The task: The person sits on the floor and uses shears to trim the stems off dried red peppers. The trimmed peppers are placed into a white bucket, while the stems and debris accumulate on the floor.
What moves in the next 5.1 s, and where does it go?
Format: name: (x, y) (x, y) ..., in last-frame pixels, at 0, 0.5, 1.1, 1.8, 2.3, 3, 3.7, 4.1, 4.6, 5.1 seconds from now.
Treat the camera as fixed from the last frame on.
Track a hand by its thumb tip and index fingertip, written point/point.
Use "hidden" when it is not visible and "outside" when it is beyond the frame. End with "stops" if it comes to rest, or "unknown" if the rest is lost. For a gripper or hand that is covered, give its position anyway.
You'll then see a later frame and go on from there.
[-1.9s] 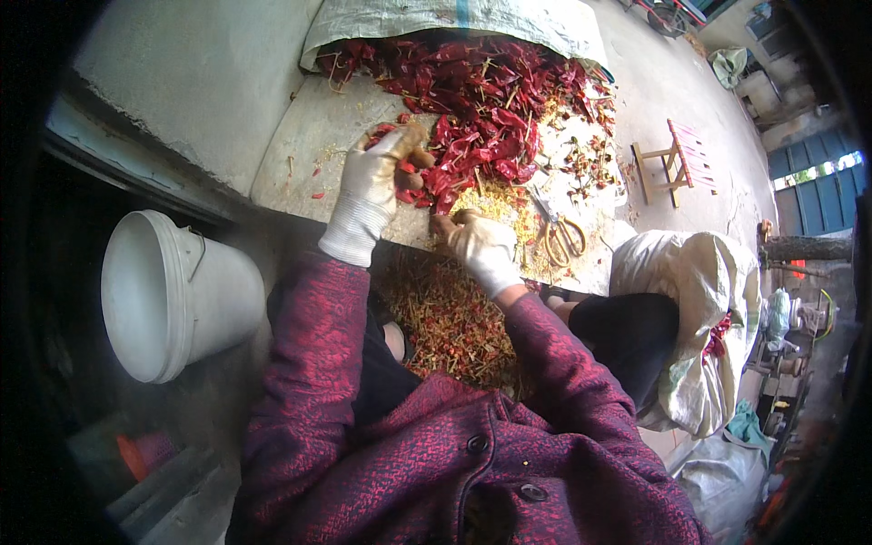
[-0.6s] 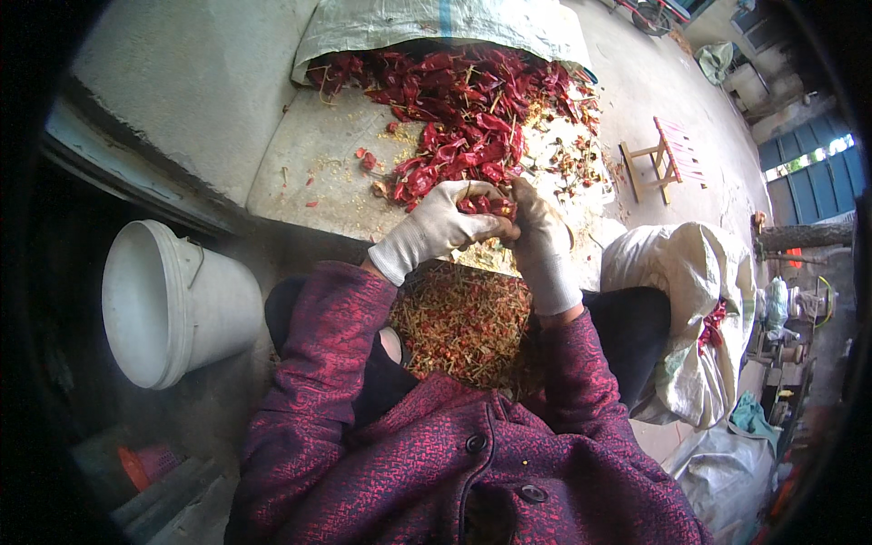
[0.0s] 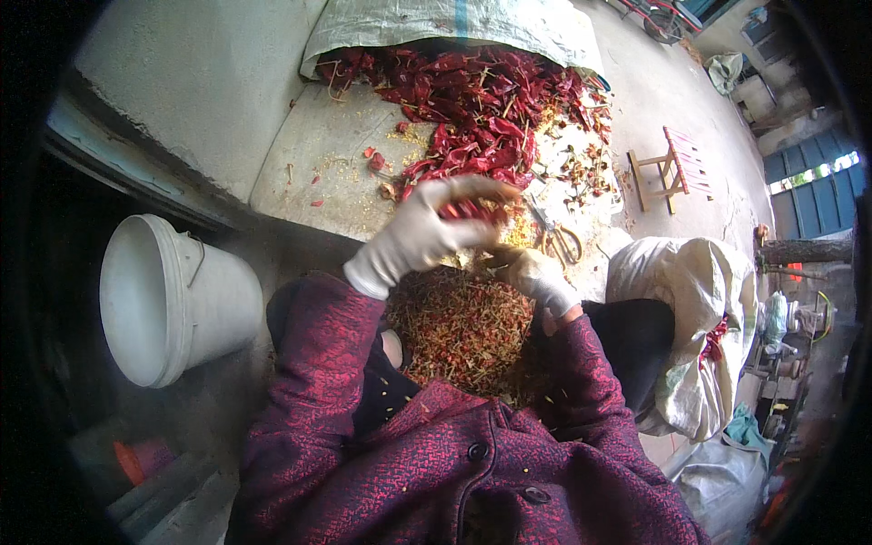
bunch of dried red peppers: (473, 211) (408, 144) (469, 185) (481, 223) (480, 218) (484, 212) (406, 168) (396, 164) (453, 201) (415, 166)
left hand: (499, 232)/(508, 203) (422, 141)/(428, 136) (493, 192)/(487, 175) (503, 206)/(503, 205) (495, 203)/(499, 199) (501, 209)/(503, 199) (418, 158)/(433, 142) (414, 159)/(397, 120) (478, 201)/(477, 182) (426, 146)/(419, 137)
right hand: (493, 266)/(483, 251) (473, 163)/(463, 163) (492, 199)/(499, 178) (520, 190)/(503, 172) (514, 196)/(505, 186) (544, 193)/(512, 186) (498, 273)/(497, 273) (470, 215)/(469, 197) (477, 211)/(475, 196) (464, 196)/(476, 195)

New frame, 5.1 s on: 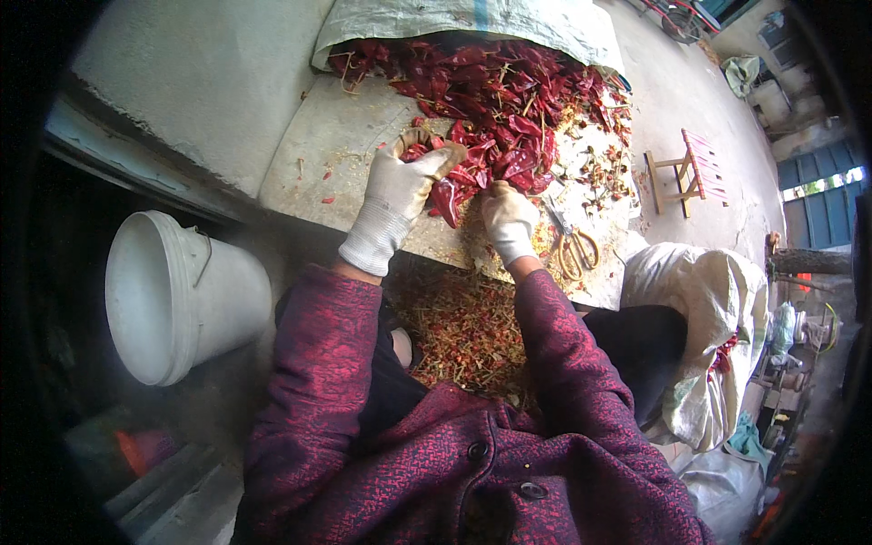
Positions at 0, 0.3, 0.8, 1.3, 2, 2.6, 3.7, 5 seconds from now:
bunch of dried red peppers: (432, 166) (441, 170) (462, 184) (407, 151) (464, 185) (480, 192) (448, 182) (466, 193)
left hand: (444, 146)/(437, 136) (464, 157)/(458, 147) (483, 181)/(472, 164) (425, 130)/(415, 129) (478, 178)/(476, 163) (498, 180)/(493, 166) (461, 163)/(477, 138) (479, 178)/(476, 173)
right hand: (480, 194)/(493, 193) (488, 199)/(496, 194) (520, 199)/(512, 195) (492, 197)/(495, 166) (527, 198)/(521, 181) (520, 200)/(514, 186) (502, 266)/(485, 244) (492, 203)/(481, 184)

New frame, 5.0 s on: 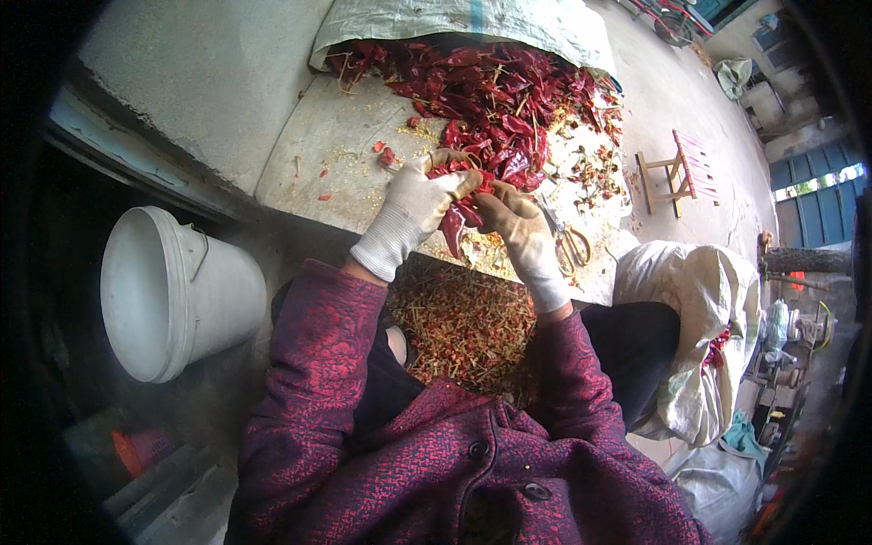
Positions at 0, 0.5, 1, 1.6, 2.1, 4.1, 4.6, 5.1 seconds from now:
bunch of dried red peppers: (461, 189) (463, 195) (468, 195) (477, 197) (307, 131) hidden hidden hidden
handful of dried red peppers: hidden hidden hidden hidden hidden (449, 164) (471, 176) (496, 196)
left hand: (474, 174)/(470, 170) (479, 167)/(484, 168) (488, 176)/(484, 173) (483, 173)/(494, 176) (313, 118)/(314, 115) (482, 157)/(465, 158) (483, 186)/(478, 167) (504, 206)/(508, 194)
right hand: (486, 199)/(475, 181) (539, 184)/(528, 205) (494, 198)/(488, 190) (517, 194)/(508, 183) (473, 203)/(474, 176) (498, 180)/(516, 145) (491, 184)/(508, 151) (527, 183)/(518, 188)

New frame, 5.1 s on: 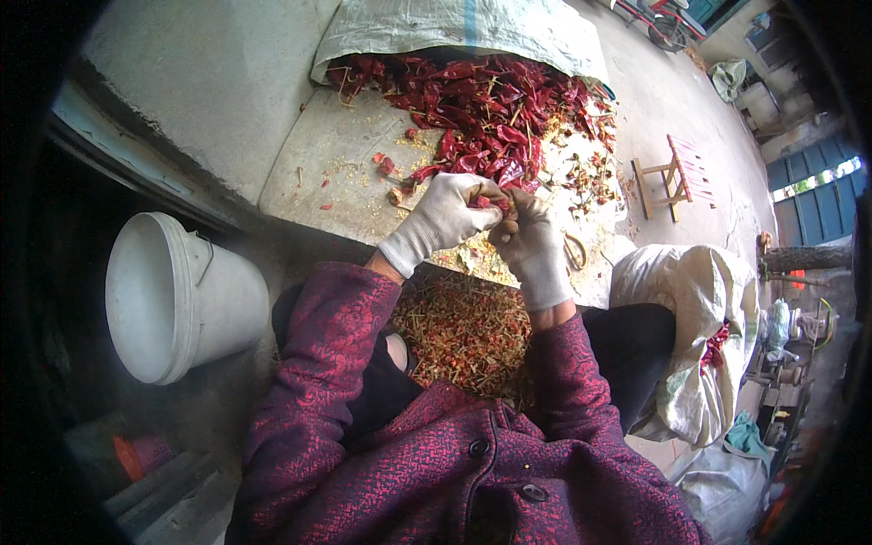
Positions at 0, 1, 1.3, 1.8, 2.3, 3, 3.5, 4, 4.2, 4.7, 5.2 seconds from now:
handful of dried red peppers: (490, 203) (504, 238) (421, 155) (421, 168) (414, 152) (444, 174) (392, 154) (404, 161) (356, 145) (384, 143) (448, 167)
left hand: (499, 212)/(502, 201) (514, 240)/(522, 237) (438, 158)/(445, 143) (454, 147)/(447, 152) (438, 137)/(433, 129) (468, 172)/(467, 159) (409, 125)/(406, 129) (431, 153)/(428, 143) (365, 109)/(366, 121) (409, 144)/(406, 131) (469, 168)/(462, 159)
right hand: (520, 190)/(512, 194) (538, 181)/(514, 170) (486, 264)/(483, 264) (478, 210)/(481, 207) (483, 200)/(476, 188) (507, 197)/(486, 190) (454, 234)/(460, 231) (443, 175)/(437, 161) (441, 167)/(434, 144) (457, 157)/(457, 145) (476, 179)/(482, 168)

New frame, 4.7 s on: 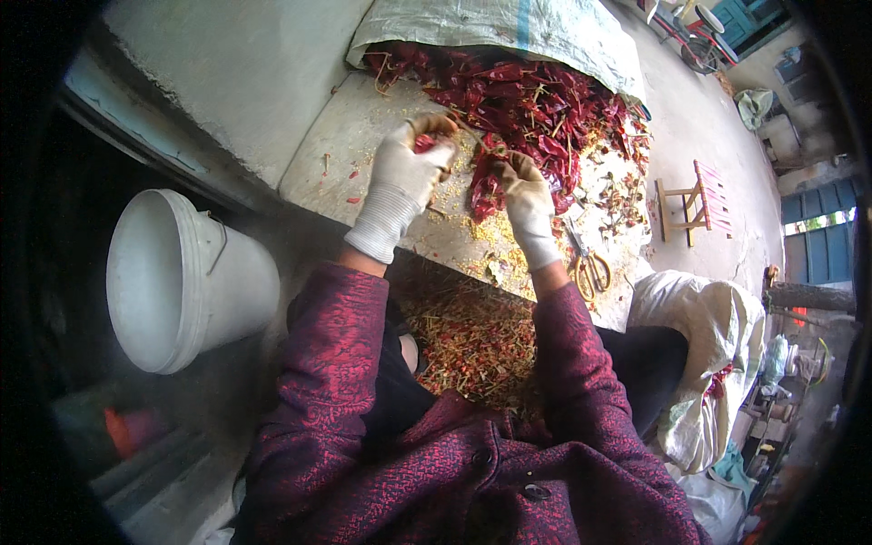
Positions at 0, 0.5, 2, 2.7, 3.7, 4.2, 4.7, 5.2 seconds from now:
metal scissors with tan handles: (583, 260) (583, 260) (581, 252) (576, 255) (564, 255) (549, 261) (540, 256) (531, 250)
handful of dried red peppers: (428, 142) (491, 176) (122, 237) hidden hidden hidden hidden hidden
small red pepper piece with stem: hidden (428, 183) (428, 183) hidden hidden (476, 157) (492, 200) (494, 199)
left hand: (456, 147)/(453, 132) (513, 180)/(506, 169) (151, 205)/(118, 206) (417, 194)/(429, 179) (418, 142)/(413, 132) (476, 172)/(484, 156) (495, 216)/(502, 175) (507, 212)/(510, 185)
right hand: (499, 165)/(499, 152) (519, 192)/(525, 180) (576, 267)/(576, 263) (587, 261)/(596, 249) (572, 254)/(561, 248) (541, 254)/(540, 232) (533, 259)/(555, 225) (539, 260)/(545, 227)

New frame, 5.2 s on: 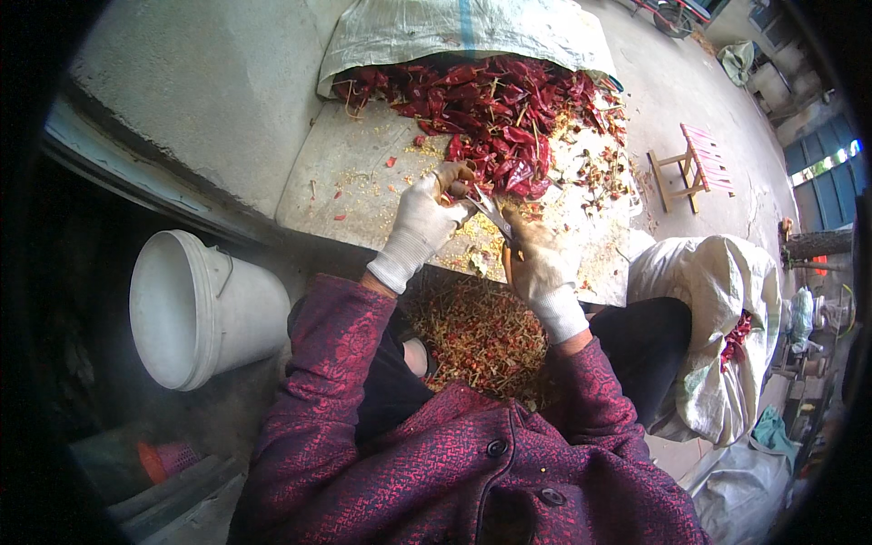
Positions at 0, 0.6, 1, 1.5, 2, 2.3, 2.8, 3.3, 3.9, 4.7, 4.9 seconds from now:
metal scissors with tan handles: (504, 236) (507, 248) (512, 244) (510, 239) (510, 234) (513, 233) (513, 235) (521, 243) (574, 244) (574, 244) hidden
small red pepper piece with stem: (456, 193) (462, 189) (474, 190) (467, 199) (469, 195) (472, 196) (469, 206) (474, 199) hidden hidden hidden
left hand: (473, 203)/(472, 177) (470, 199)/(470, 169) (481, 197)/(484, 178) (440, 152)/(485, 168) (481, 191)/(484, 177) (486, 195)/(484, 185) (490, 211)/(490, 197) (488, 197)/(486, 189) (452, 147)/(453, 152) (467, 158)/(462, 162) (486, 185)/(476, 170)
right hand: (515, 245)/(513, 211) (498, 254)/(492, 231) (499, 243)/(485, 232) (509, 244)/(514, 223) (509, 245)/(515, 218) (512, 241)/(518, 213) (521, 243)/(519, 204) (510, 242)/(511, 233) (531, 194)/(541, 184) (526, 201)/(521, 188) (544, 198)/(525, 188)

